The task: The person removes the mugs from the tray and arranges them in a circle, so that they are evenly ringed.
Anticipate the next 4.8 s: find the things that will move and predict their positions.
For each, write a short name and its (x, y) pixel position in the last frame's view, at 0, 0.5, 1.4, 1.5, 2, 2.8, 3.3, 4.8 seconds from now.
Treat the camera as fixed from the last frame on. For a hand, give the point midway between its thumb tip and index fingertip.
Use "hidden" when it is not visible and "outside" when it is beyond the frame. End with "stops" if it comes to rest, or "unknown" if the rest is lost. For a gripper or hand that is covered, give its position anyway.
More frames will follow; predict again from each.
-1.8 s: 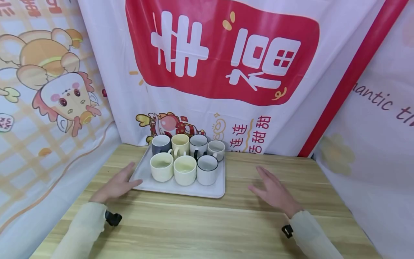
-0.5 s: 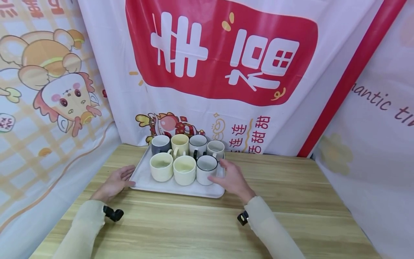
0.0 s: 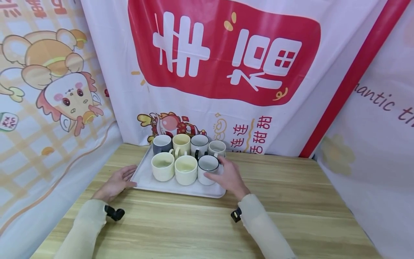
white mug with black rim and handle: (208, 170) (207, 170) (214, 174) (215, 174) (232, 166) (241, 166) stops
right hand: (206, 164) (203, 162) (209, 168) (212, 168) (227, 162) (236, 160) (239, 161) (197, 164)

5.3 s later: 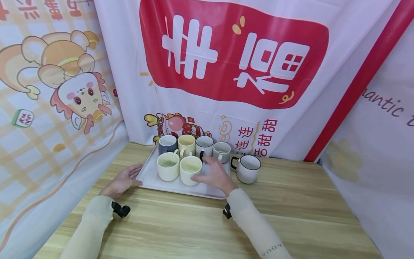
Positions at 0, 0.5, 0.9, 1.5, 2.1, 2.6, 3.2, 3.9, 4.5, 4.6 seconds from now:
wide cream mug: (190, 170) (190, 170) (190, 171) (200, 175) (231, 173) (265, 155) (277, 154) (271, 163) stops
right hand: (194, 168) (186, 166) (187, 165) (195, 172) (226, 168) (259, 149) (271, 149) (265, 158) stops

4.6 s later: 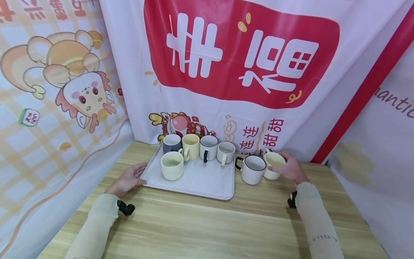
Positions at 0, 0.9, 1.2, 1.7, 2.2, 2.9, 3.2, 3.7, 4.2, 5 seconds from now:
wide cream mug: (172, 165) (172, 165) (172, 165) (172, 165) (172, 165) (172, 165) (172, 165) (171, 165) (173, 167) (192, 177)
right hand: (268, 160) (266, 160) (271, 154) (252, 147) (207, 156) (176, 164) (169, 162) (168, 161) (171, 162) (189, 173)

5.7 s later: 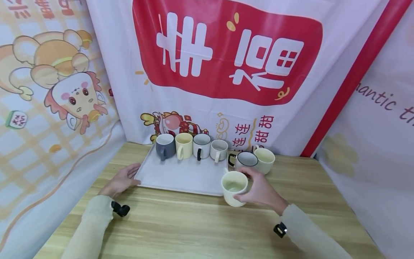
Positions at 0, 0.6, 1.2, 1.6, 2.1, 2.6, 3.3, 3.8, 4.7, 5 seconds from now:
wide cream mug: (234, 189) (278, 189) (287, 177) (286, 172) (285, 169) stops
right hand: (231, 184) (274, 185) (284, 172) (284, 166) (281, 165) (281, 164) (279, 151) (239, 151) (209, 161) (209, 160)

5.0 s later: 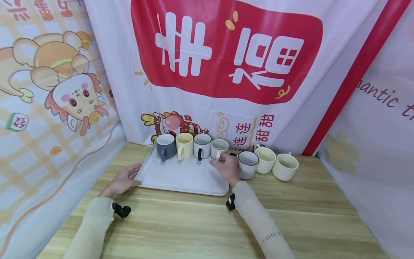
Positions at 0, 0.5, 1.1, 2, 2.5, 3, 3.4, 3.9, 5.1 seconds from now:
small off-white mug: (219, 149) (219, 148) (219, 153) (220, 169) (230, 180) (273, 180) (288, 184) stops
right hand: (210, 159) (210, 157) (216, 162) (224, 172) (240, 179) (283, 181) (297, 187) (301, 189) (294, 166)

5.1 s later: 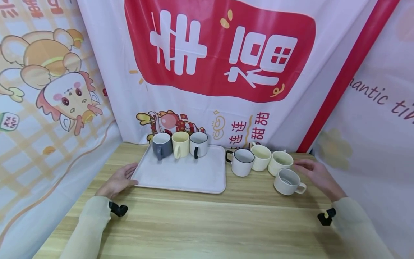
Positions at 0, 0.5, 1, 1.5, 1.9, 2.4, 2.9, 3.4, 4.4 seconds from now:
white mug with black rim and handle: (199, 145) (199, 145) (199, 145) (199, 145) (199, 145) (199, 143) (199, 149) (201, 151) (246, 174)
right hand: (289, 163) (247, 154) (213, 152) (199, 154) (192, 155) (189, 153) (195, 153) (202, 157) (251, 183)

